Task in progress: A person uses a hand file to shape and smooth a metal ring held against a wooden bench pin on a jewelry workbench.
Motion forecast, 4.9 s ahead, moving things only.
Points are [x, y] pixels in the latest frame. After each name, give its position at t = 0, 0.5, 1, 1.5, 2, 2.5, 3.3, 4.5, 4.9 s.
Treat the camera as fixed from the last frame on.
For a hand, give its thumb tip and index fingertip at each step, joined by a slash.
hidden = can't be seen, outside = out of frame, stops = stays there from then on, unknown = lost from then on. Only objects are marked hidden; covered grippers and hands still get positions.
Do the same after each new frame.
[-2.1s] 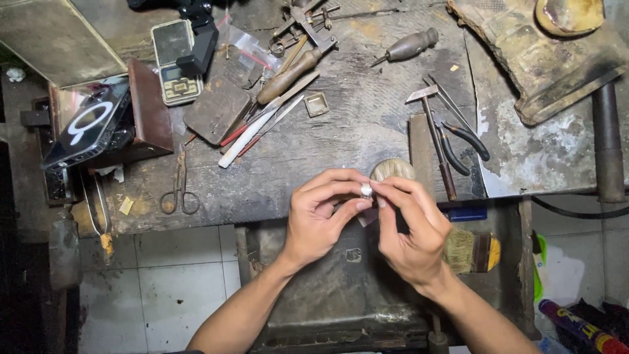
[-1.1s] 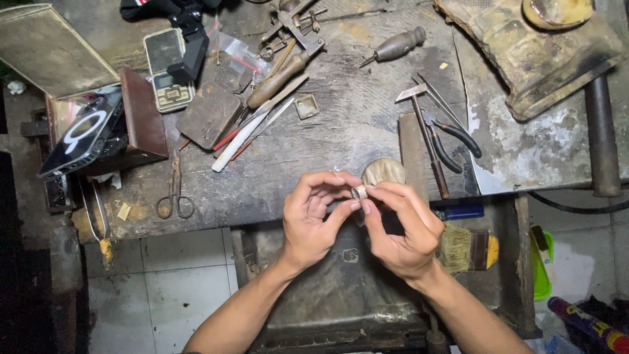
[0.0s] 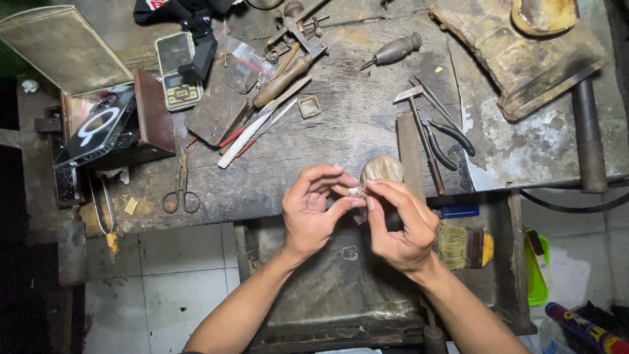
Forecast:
silver metal ring: [356, 192] [357, 194] [359, 196] [365, 194] [372, 195] [382, 203] [374, 188] [379, 194] [376, 194]
left hand: [360, 198]/[340, 170] [366, 199]/[353, 178] [370, 203]/[356, 183] [369, 200]/[349, 170] [364, 195]/[357, 175] [381, 208]/[367, 193] [375, 202]/[364, 183] [382, 206]/[372, 184] [382, 207]/[370, 184]
right hand: [370, 193]/[368, 185] [367, 212]/[366, 189] [372, 223]/[370, 186] [382, 220]/[378, 186] [387, 220]/[383, 188] [394, 221]/[387, 189] [394, 212]/[393, 179] [394, 201]/[393, 175] [392, 202]/[392, 174]

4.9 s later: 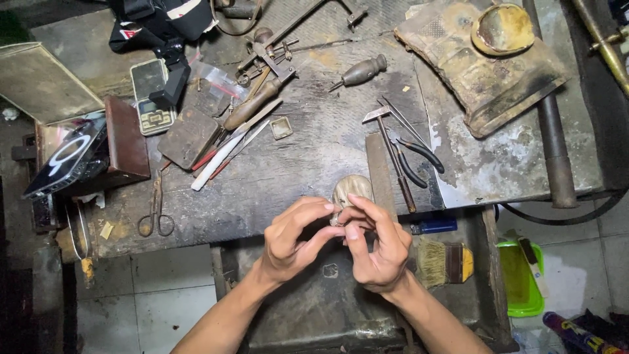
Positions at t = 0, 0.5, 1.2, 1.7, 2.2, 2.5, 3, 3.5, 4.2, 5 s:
silver metal ring: [336, 217] [339, 221] [337, 220] [320, 211] [320, 206] [322, 211] [325, 215] [328, 208] [340, 202] [334, 196]
long flat hand file: [382, 197] [382, 197] [382, 197] [382, 197] [382, 197] [382, 197] [382, 197] [382, 197] [392, 230] [363, 274]
left hand: [344, 230]/[329, 208] [347, 234]/[337, 212] [340, 227]/[336, 212] [330, 218]/[320, 214] [325, 211]/[322, 210] [330, 217]/[323, 215] [336, 222]/[324, 221] [337, 219]/[320, 197] [337, 206]/[341, 195] [332, 199]/[335, 191]
right hand: [352, 226]/[352, 198] [351, 225]/[352, 198] [349, 223]/[349, 198] [337, 213]/[333, 208] [337, 212]/[334, 213] [338, 211]/[335, 210] [347, 214]/[345, 217] [399, 246]/[406, 254] [392, 285]/[404, 257] [372, 319]/[370, 293]

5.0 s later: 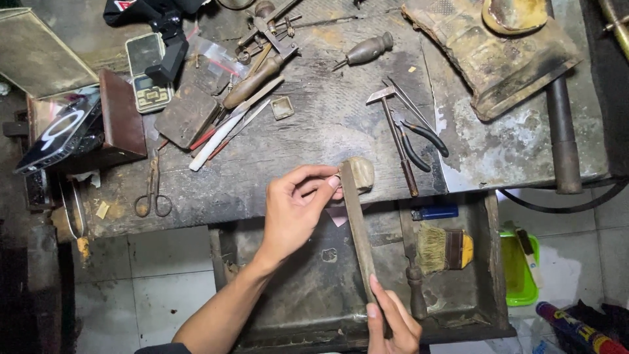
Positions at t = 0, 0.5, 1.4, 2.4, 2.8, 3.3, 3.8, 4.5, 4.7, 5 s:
long flat hand file: [365, 258] [359, 257] [335, 153] [335, 153] [373, 204] [343, 179] [376, 202] [332, 149] [355, 163] [368, 269]
left hand: [336, 181]/[339, 173] [336, 181]/[336, 172] [334, 177]/[333, 175] [332, 178]/[331, 180] stops
right hand: [373, 301]/[371, 277] [368, 303]/[367, 279] [349, 209]/[350, 178] [350, 210]/[351, 178] [388, 275]/[393, 244] [355, 235]/[359, 201] [388, 275]/[393, 246] [349, 201]/[347, 167] [368, 237]/[374, 204] [379, 312]/[378, 288]

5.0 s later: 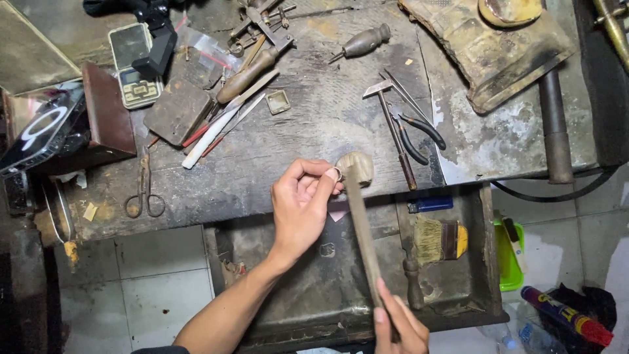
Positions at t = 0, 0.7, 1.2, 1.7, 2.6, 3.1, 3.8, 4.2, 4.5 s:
long flat hand file: [371, 265] [354, 172] [358, 216] [339, 147] [366, 263] [340, 159] [354, 191] [366, 201] [370, 266]
right hand: [382, 307]/[380, 283] [367, 242]/[373, 213] [364, 267]/[371, 238] [352, 209]/[353, 178] [375, 303]/[376, 282] [360, 210]/[357, 180] [366, 242]/[366, 209] [379, 259]/[382, 226] [380, 304]/[379, 280]

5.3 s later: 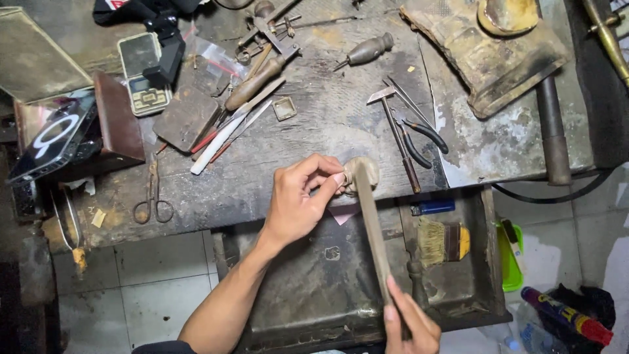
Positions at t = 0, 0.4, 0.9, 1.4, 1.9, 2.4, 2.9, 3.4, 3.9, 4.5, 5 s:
long flat hand file: [380, 260] [349, 169] [344, 147] [376, 232] [347, 165] [376, 246] [344, 157] [349, 152] [377, 253] [343, 156] [387, 264]
right hand: [391, 303]/[391, 280] [362, 223]/[363, 192] [354, 201]/[355, 171] [388, 286]/[391, 259] [363, 219]/[364, 187] [385, 291]/[388, 266] [361, 209]/[358, 177] [355, 210]/[358, 180] [385, 298]/[390, 271] [358, 203]/[352, 173] [394, 304]/[396, 280]

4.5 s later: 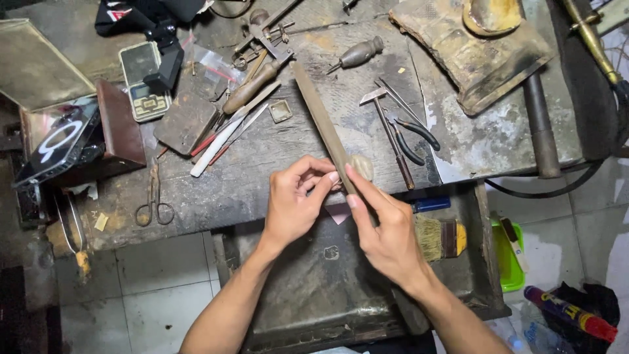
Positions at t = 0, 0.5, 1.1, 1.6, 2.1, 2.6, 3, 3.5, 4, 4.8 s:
long flat hand file: [336, 152] [384, 259] [336, 150] [341, 148] [377, 253] [336, 156] [370, 243] [339, 158] [373, 254] [380, 239]
right hand: [352, 197]/[345, 169] [391, 297]/[393, 275] [350, 202]/[351, 172] [349, 205]/[352, 175] [389, 296]/[391, 273] [356, 196]/[347, 170] [379, 290]/[384, 262] [356, 207]/[355, 174] [385, 293]/[384, 267] [392, 283]/[393, 254]

